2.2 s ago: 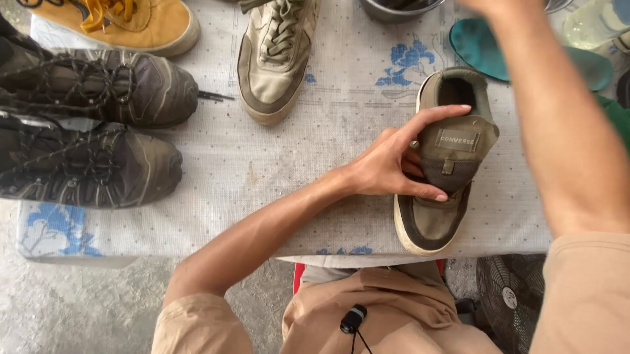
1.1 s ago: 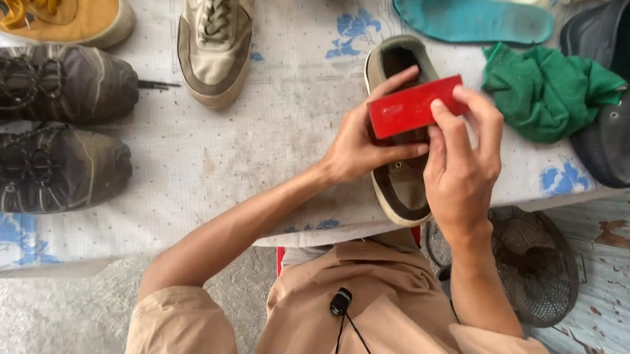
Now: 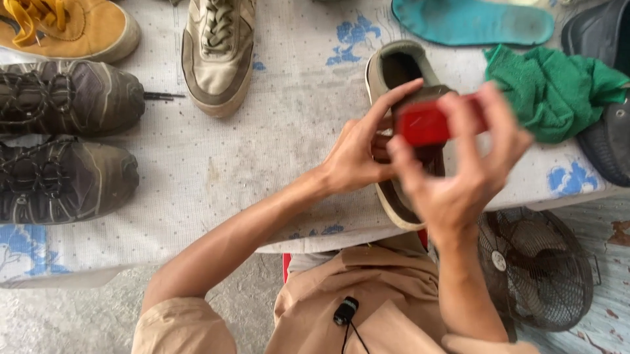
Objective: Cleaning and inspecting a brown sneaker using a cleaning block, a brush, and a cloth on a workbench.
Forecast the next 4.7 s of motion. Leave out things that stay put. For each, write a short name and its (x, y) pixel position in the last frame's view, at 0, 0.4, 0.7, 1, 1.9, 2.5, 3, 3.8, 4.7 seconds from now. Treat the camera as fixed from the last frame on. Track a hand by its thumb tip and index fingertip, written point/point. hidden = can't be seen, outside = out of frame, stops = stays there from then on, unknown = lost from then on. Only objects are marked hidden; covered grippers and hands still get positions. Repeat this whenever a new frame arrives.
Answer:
red shoe brush: (443, 119) (435, 126) (446, 110) (461, 92) (424, 81) (425, 113) (449, 112) (462, 110) (456, 86)
left hand: (416, 163)/(415, 83) (413, 163)/(420, 80) (418, 168)/(416, 77) (410, 161)/(419, 75) (403, 164)/(397, 60) (404, 165)/(398, 61) (405, 164)/(400, 67) (408, 157)/(398, 65) (400, 156)/(382, 66)
right hand: (392, 142)/(444, 101) (400, 137)/(454, 96) (402, 129)/(457, 81) (399, 130)/(447, 78) (403, 145)/(402, 84) (390, 147)/(421, 84) (388, 139)/(436, 95) (417, 127)/(467, 90) (401, 104)/(457, 58)

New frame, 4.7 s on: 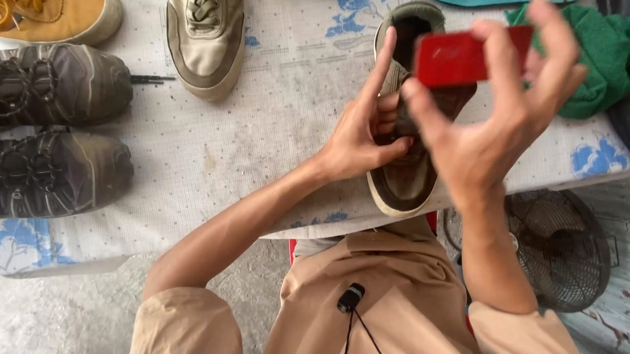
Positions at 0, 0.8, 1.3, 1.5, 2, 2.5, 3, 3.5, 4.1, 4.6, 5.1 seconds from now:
red shoe brush: (472, 56) (451, 73) (477, 69) (469, 81) (483, 58) (465, 52) (466, 39) (469, 60) (477, 75) (464, 89) (488, 90)
left hand: (407, 137)/(387, 35) (401, 135)/(381, 32) (417, 124)/(379, 22) (418, 121)/(384, 22) (416, 120)/(396, 28) (404, 125)/(386, 31) (412, 126)/(382, 30) (405, 128)/(387, 29) (420, 125)/(382, 23) (416, 136)/(395, 28) (420, 138)/(395, 32)
right hand: (407, 80)/(474, 22) (391, 101)/(451, 49) (415, 103)/(465, 49) (421, 113)/(468, 56) (418, 94)/(471, 38) (389, 74)/(447, 26) (398, 77)/(453, 23) (398, 104)/(450, 35) (423, 117)/(482, 41) (406, 106)/(459, 67) (418, 112)/(479, 71)

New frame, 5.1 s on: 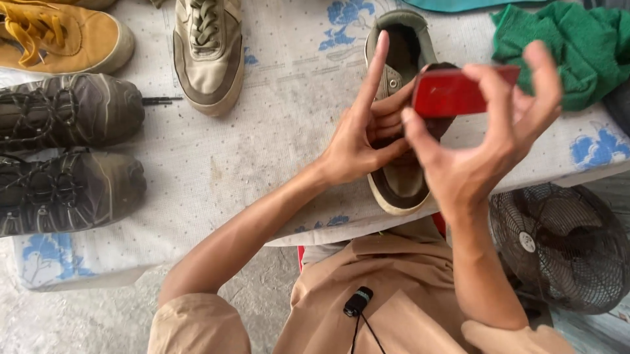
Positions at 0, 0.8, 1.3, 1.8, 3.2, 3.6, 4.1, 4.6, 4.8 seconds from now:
brown Converse sneaker without laces: (406, 116) (401, 114) (398, 115) (400, 109) stops
red shoe brush: (465, 90) (439, 110) (446, 109) (430, 104) (443, 87) (451, 73) (461, 54) (440, 74) (466, 55)
left hand: (409, 141)/(375, 44) (406, 143)/(378, 48) (402, 138)/(374, 45) (408, 138)/(378, 30) (398, 121)/(371, 32) (400, 127)/(384, 44) (410, 126)/(399, 46) (402, 129)/(396, 44) (401, 129)/(383, 40)
right hand: (401, 115)/(456, 73) (397, 124)/(453, 81) (401, 124)/(455, 83) (397, 140)/(442, 82) (403, 108)/(455, 52) (389, 111)/(438, 57) (401, 86)/(453, 25) (405, 102)/(454, 36) (416, 84)/(466, 25)

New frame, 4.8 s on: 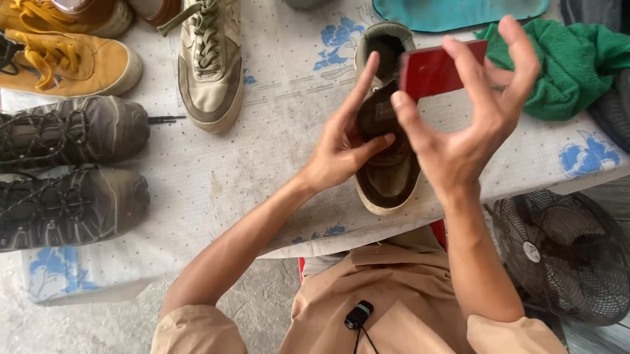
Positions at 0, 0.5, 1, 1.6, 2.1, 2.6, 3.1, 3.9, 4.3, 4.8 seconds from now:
red shoe brush: (444, 70) (415, 87) (439, 64) (390, 82) (467, 60) (424, 68) (426, 63) (410, 70) (430, 72) (447, 104)
left hand: (391, 139)/(369, 57) (387, 132)/(368, 55) (388, 136)/(375, 60) (376, 137)/(386, 96) (382, 131)/(359, 40) (367, 112)/(357, 52) (372, 113)/(343, 48) (374, 112)/(339, 44) (364, 103)/(345, 45) (403, 105)/(371, 32)
right hand: (398, 96)/(443, 42) (384, 111)/(425, 56) (384, 100)/(421, 49) (354, 107)/(392, 52) (410, 91)/(465, 29) (369, 111)/(411, 44) (364, 93)/(403, 51) (363, 98)/(405, 42) (404, 100)/(444, 50) (428, 154)/(441, 106)

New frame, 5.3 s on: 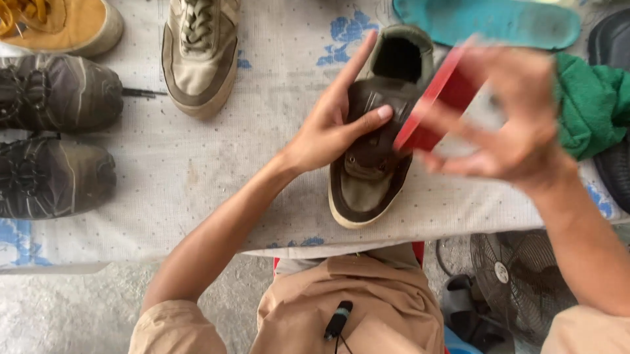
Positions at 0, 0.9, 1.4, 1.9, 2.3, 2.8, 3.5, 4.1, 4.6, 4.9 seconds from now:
brown Converse sneaker without laces: (379, 128) (373, 126) (371, 131) (377, 124) (376, 131) (378, 125) (377, 125) (376, 135) (371, 138) (369, 140)
red shoe brush: (438, 96) (411, 111) (421, 91) (416, 94) (425, 86) (427, 74) (400, 115) (405, 96) (392, 114) (398, 98)
left hand: (390, 108)/(372, 27) (376, 99)/(356, 31) (372, 91)/(360, 33) (370, 90)/(359, 35) (368, 91)/(360, 32) (370, 99)/(362, 43) (359, 92)/(364, 46) (360, 91)/(365, 46) (298, 60)/(376, 45) (285, 57)/(376, 39)
right hand: (407, 159)/(412, 115) (384, 163)/(390, 124) (372, 149)/(389, 98) (375, 141)/(399, 89) (379, 145)/(401, 84) (396, 103)/(428, 49) (362, 154)/(382, 98) (368, 145)/(376, 99) (373, 163)/(365, 112) (367, 153)/(368, 102)

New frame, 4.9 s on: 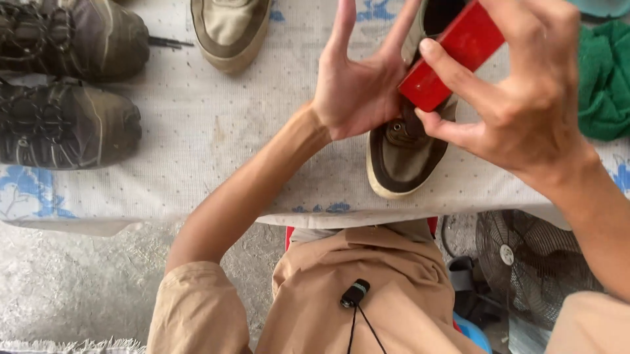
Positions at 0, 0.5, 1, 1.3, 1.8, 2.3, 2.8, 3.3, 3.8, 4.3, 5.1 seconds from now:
brown Converse sneaker without laces: (413, 102) (415, 99) (420, 95) (423, 91) (424, 83) (432, 86) (431, 92) (433, 91) (434, 92) (433, 92) (438, 80)
red shoe brush: (454, 55) (455, 66) (479, 60) (464, 84) (464, 81) (508, 28) (488, 45) (503, 29) (502, 32) (514, 53) (445, 94)
left hand: (337, 2)/outside (432, 67)/outside (419, 51)/outside (413, 44)/outside (413, 45)/outside (426, 55)/outside (437, 83)/outside (435, 93)/(450, 78) (432, 91)/(451, 61) (432, 87)/(447, 24) (413, 45)/(441, 4)
right hand: (409, 117)/(422, 58) (418, 124)/(429, 80) (428, 113)/(440, 79) (432, 121)/(454, 82) (436, 124)/(460, 82) (446, 84)/(495, 7) (429, 65)/(493, 6) (427, 55)/outside (429, 60)/(490, 5) (462, 66)/(521, 20) (396, 106)/(462, 59)

